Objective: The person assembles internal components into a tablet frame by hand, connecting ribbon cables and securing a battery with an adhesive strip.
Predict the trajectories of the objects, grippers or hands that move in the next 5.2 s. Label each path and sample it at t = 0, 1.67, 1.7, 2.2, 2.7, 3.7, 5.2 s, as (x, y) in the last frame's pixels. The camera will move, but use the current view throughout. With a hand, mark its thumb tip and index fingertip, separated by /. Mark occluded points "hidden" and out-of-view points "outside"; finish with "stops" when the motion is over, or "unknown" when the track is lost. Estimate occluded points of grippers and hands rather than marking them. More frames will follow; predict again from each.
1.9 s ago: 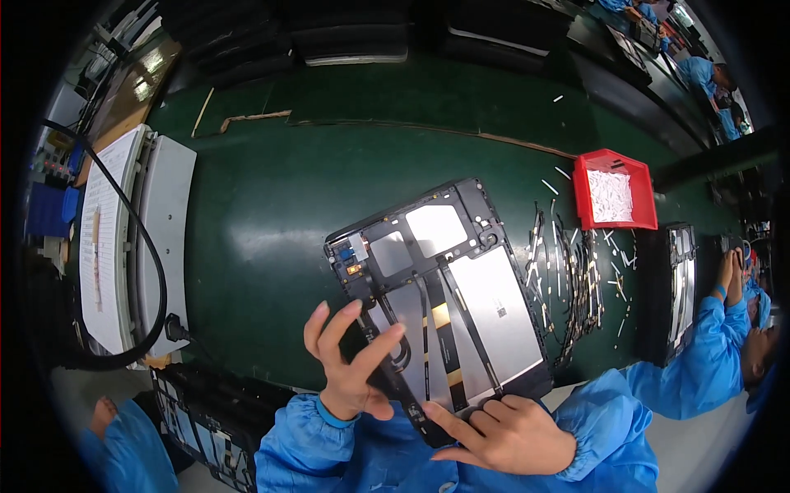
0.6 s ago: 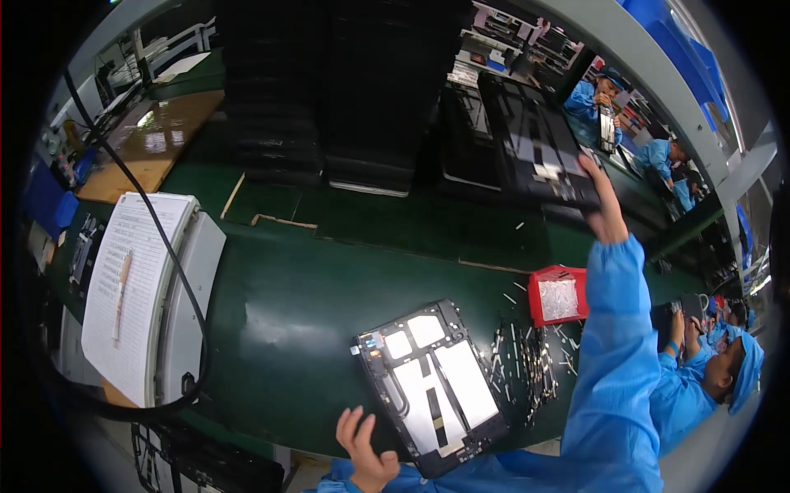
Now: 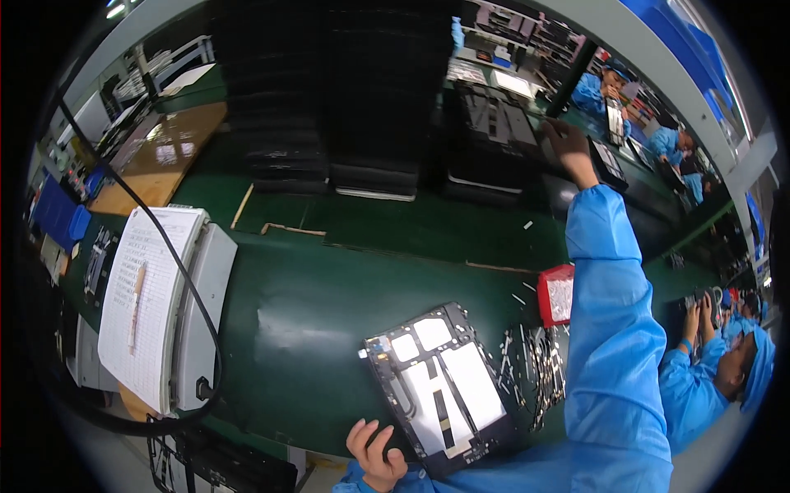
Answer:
thin black ribbon cable: hidden hidden hidden (476, 424) (454, 402) (438, 405) (414, 404)
small black pry tool: hidden (500, 487) (497, 487) (484, 442) (446, 445) (434, 446) (435, 442)
left hand: (398, 449)/(386, 426) outside/(478, 486) outside (416, 480)/(412, 455) (400, 473)/(412, 463) (402, 448)/(387, 430) (413, 453)/(407, 453)
right hand: (545, 124)/(547, 122) outside outside (454, 448)/(455, 441) (437, 448)/(440, 442) stops

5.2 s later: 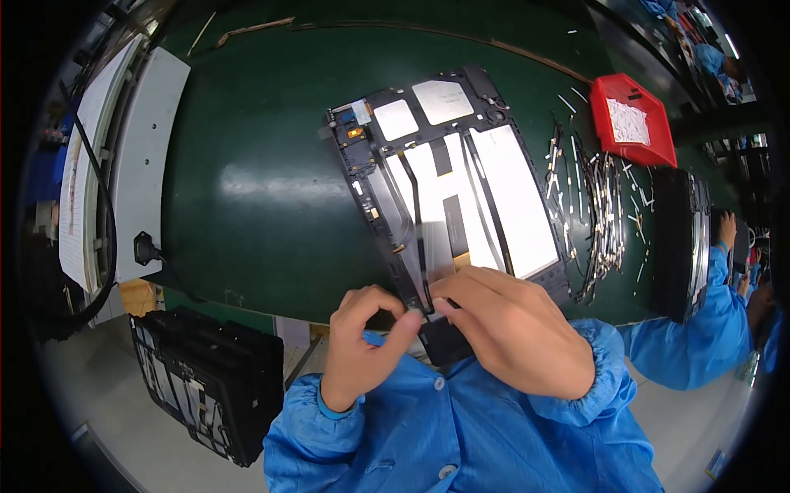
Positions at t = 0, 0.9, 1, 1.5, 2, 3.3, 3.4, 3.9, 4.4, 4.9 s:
thin black ribbon cable: (418, 234) (425, 339) (422, 341) (421, 348) (438, 404) (417, 272) (417, 269) (424, 244) (424, 238) (428, 202)
small black pry tool: (449, 303) (492, 358) (482, 328) (495, 354) hidden hidden hidden hidden hidden hidden
left hand: (414, 321)/(405, 320) (423, 356)/(420, 338) (418, 360)/(415, 343) (422, 350)/(421, 331) (433, 360)/(450, 337) (427, 283)/(414, 275) (427, 282)/(414, 273) (432, 254)/(431, 243) (432, 248)/(431, 241) (436, 257)/(416, 224)
right hand: (452, 317)/(448, 301) (456, 349)/(445, 331) (442, 332)/(458, 294) (450, 359)/(443, 336) (487, 392)/(463, 384) (465, 330)/(446, 307) (466, 332)/(446, 308) (465, 341)/(444, 316) (464, 337)/(444, 310) (453, 332)/(446, 314)

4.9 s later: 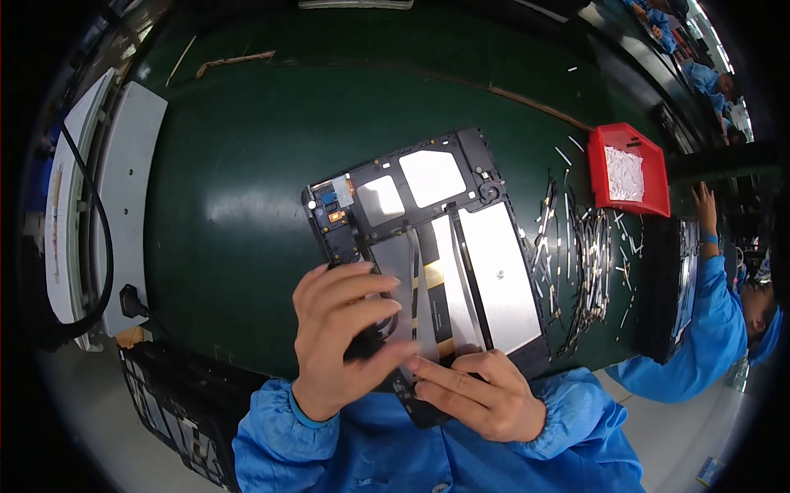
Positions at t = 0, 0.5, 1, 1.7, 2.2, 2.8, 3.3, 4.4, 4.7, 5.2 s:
black tablet frame with silver panels: (430, 271) (433, 277) (433, 278) (446, 291) (465, 285) (622, 15) outside outside outside hidden
thin black ribbon cable: (415, 302) (418, 321) (412, 323) (424, 330) (424, 330) hidden hidden hidden hidden hidden
thin black ribbon cable: hidden hidden hidden hidden hidden hidden hidden (555, 218) (563, 225) (559, 347)
small black pry tool: hidden hidden hidden hidden hidden hidden hidden (557, 247) (565, 294) (569, 406)
left hand: (421, 336)/(401, 306) (417, 380)/(404, 289) (410, 339)/(398, 290) (430, 329)/(389, 278) (426, 357)/(386, 304) (372, 409)/(367, 356) (387, 403)/(371, 353) (361, 382)/(341, 332) (402, 402)/(376, 370) (521, 432)/(521, 433)
right hand: (437, 397)/(430, 383) (446, 407)/(441, 376) (420, 420)/(427, 364) (424, 425)/(425, 373) (537, 304)/(554, 266) (698, 46)/(663, 23) outside (554, 257)/(568, 258) (575, 269)/(579, 267) (543, 419)/(544, 417)

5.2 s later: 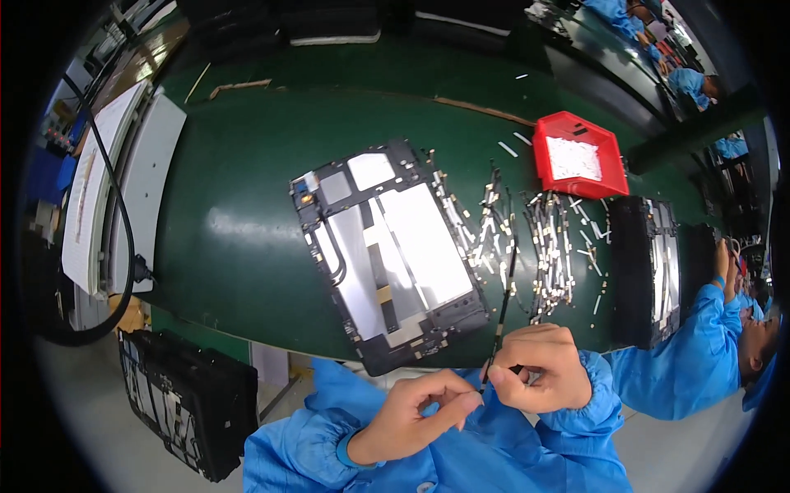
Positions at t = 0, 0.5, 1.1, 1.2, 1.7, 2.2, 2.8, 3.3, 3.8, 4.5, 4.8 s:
thin black ribbon cable: (504, 311) (422, 342) (409, 254) (364, 278) (383, 263) (360, 267) (354, 266) (357, 265) (353, 325) (354, 365) (363, 385)
small black pry tool: (518, 370) (433, 370) (401, 326) (381, 337) (384, 327) (382, 328) (380, 332) (381, 330) (382, 343) (384, 364) (400, 366)
left hand: (473, 402)/(476, 406) (376, 390)/(373, 373) (338, 375)/(353, 351) (343, 371)/(353, 354) (361, 338)/(341, 305) (345, 336)/(341, 310) (356, 336)/(350, 315) (358, 337)/(349, 311) (359, 335)/(346, 309) (360, 375)/(357, 360) (358, 371)/(359, 353)
right hand: (491, 382)/(493, 382) (396, 376)/(392, 364) (386, 327)/(388, 320) (374, 341)/(376, 334) (381, 332)/(384, 323) (380, 334)/(380, 324) (380, 337)/(377, 322) (380, 338)/(377, 326) (367, 331)/(358, 324) (357, 362)/(354, 346) (387, 362)/(364, 343)

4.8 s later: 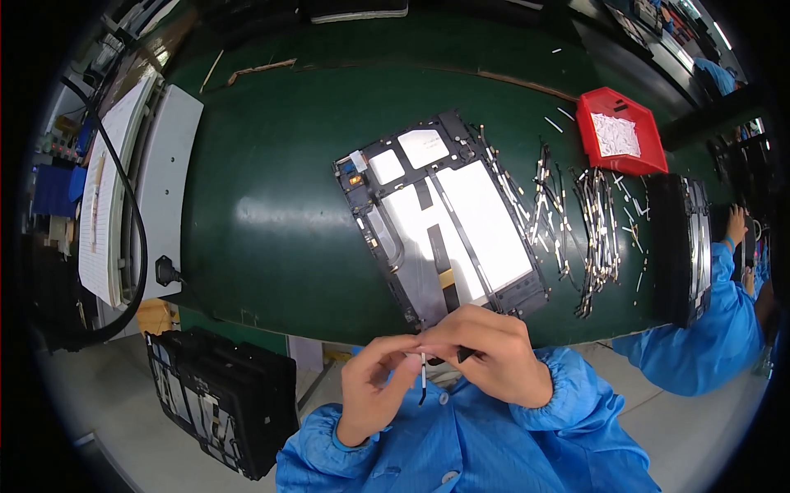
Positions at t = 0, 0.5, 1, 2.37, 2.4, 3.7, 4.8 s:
thin black ribbon cable: (423, 376) (409, 368) (385, 322) (429, 286) (428, 285) (420, 253) (427, 245)
small black pry tool: (464, 354) hidden hidden hidden hidden hidden (531, 245)
left hand: (417, 362)/(416, 342) (425, 347)/(426, 339) (412, 301)/(407, 294) (424, 263)/(423, 256) (425, 263)/(423, 256) (431, 333)/(417, 272) (420, 326)/(380, 281)
right hand: (448, 351)/(427, 333) (658, 191)/(659, 179) (562, 282)/(551, 257) (460, 339)/(438, 320) (461, 340)/(438, 321) (455, 342)/(438, 324) (513, 265)/(535, 228)

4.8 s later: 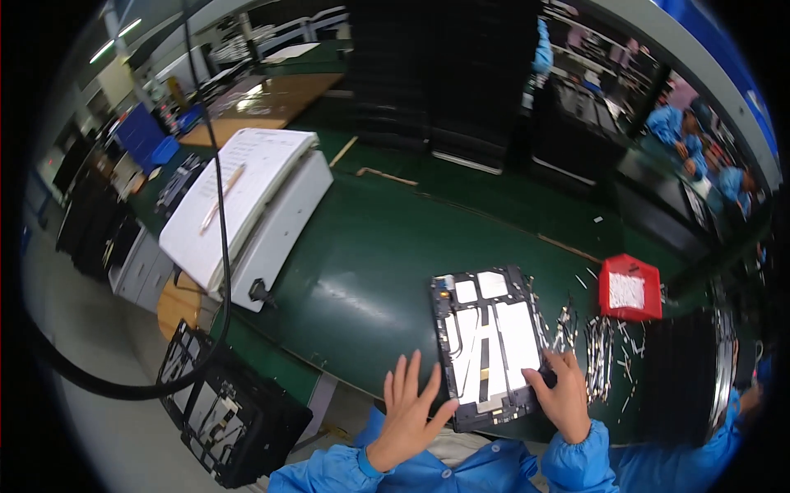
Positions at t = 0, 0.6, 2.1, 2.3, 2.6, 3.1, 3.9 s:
black tablet frame with silver panels: (489, 345) (544, 319) (591, 98) stops
small black pry tool: (544, 364) (616, 349) hidden hidden (688, 478) hidden hidden
left hand: (454, 403)/(431, 366) (480, 399)/(480, 351) (455, 386)/(460, 375) (465, 384)/(473, 374) (548, 423)/(558, 409) (671, 423)/(660, 376) (718, 376)/(665, 368)
right hand: (529, 375)/(550, 353) (605, 346)/(599, 328) (712, 230)/(704, 215) unknown

